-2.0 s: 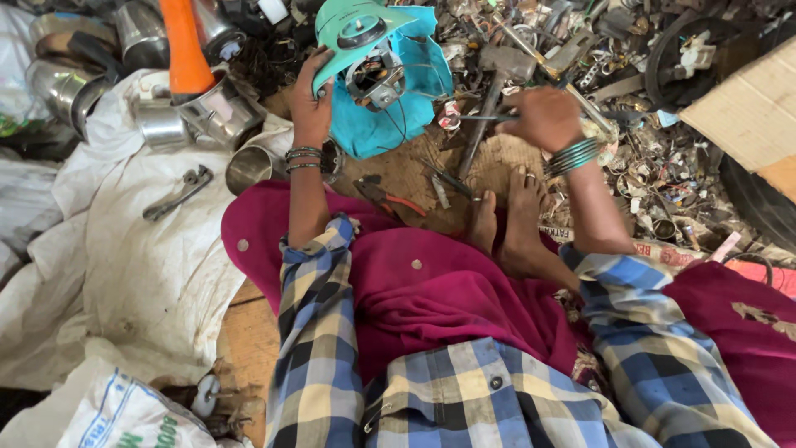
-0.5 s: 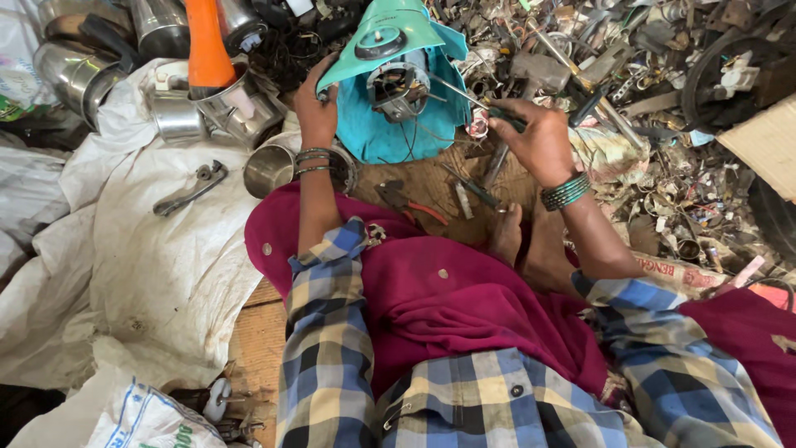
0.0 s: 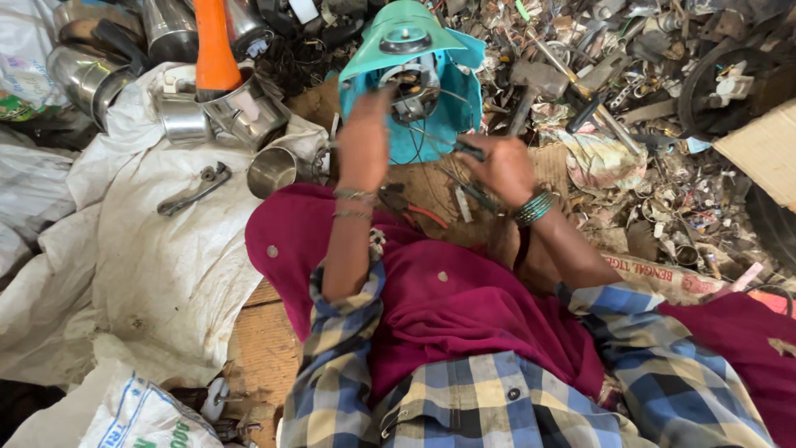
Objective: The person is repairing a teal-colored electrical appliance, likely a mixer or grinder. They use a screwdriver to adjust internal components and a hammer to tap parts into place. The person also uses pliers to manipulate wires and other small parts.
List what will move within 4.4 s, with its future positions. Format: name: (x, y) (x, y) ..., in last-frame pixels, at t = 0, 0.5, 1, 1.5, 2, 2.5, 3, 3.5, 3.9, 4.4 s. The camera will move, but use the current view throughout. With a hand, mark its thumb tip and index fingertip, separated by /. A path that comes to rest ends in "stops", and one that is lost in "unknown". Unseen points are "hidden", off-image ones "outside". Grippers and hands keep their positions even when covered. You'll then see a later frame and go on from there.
teal mixer grinder base: (408, 82) (416, 79) (418, 76) (418, 75) (412, 75) (410, 78) (419, 80) (435, 81) (441, 80) (445, 77)
dark green-handled screwdriver: (453, 144) (475, 151) (500, 98) (484, 93) (477, 70) (479, 106) (482, 150) (476, 137) (462, 152) (453, 146)
left hand: (372, 127)/(388, 96) (401, 97)/(396, 87) (360, 58)/(358, 41) (389, 69)/(357, 44) (349, 70)/(353, 44) (339, 79)/(351, 49) (353, 86)/(357, 55) (423, 65)/(397, 51) (433, 53)/(437, 14) (446, 35)/(450, 18)
right hand: (458, 156)/(459, 140) (483, 162)/(478, 143) (515, 109)/(520, 93) (501, 101)/(503, 94) (484, 80)/(527, 76) (484, 116)/(519, 113) (486, 156)/(512, 153) (489, 150)/(499, 141) (472, 165)/(466, 158) (461, 159)/(459, 146)

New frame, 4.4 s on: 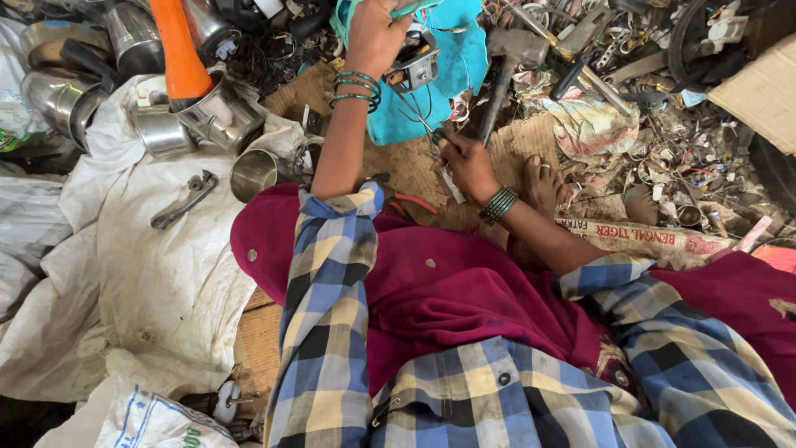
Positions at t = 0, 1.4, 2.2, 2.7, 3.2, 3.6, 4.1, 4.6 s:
right hand: (440, 144)/(437, 131) (442, 146)/(441, 127) (442, 148)/(439, 129) (441, 147)/(441, 129) (436, 141)/(434, 130) (435, 129)/(430, 154) stops

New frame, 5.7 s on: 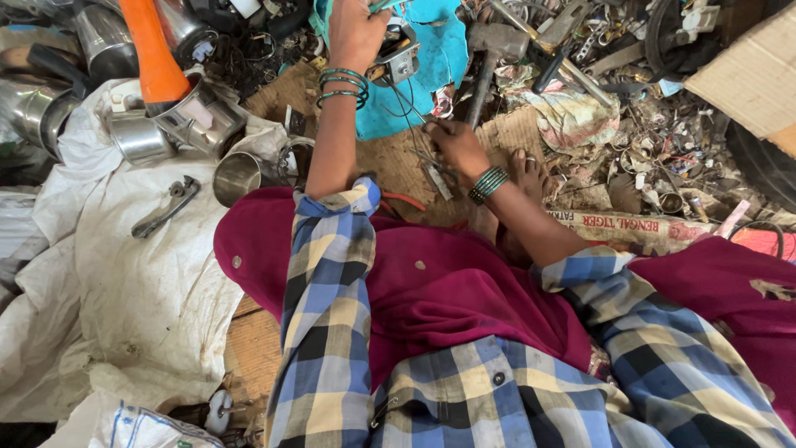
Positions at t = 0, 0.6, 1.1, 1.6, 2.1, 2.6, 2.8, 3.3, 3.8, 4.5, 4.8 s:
left hand: (386, 11)/(382, 3) (388, 9)/(381, 2) (390, 11)/outside stops
right hand: (428, 130)/(429, 135) (420, 132)/(422, 118) (426, 139)/(422, 115) (424, 130)/(421, 122) (421, 125)/(422, 141) (416, 123)/(416, 140) (414, 127)/(424, 124) (422, 131)/(412, 127) (427, 144)/(416, 115) (425, 124)/(430, 123) (424, 125)/(429, 122)

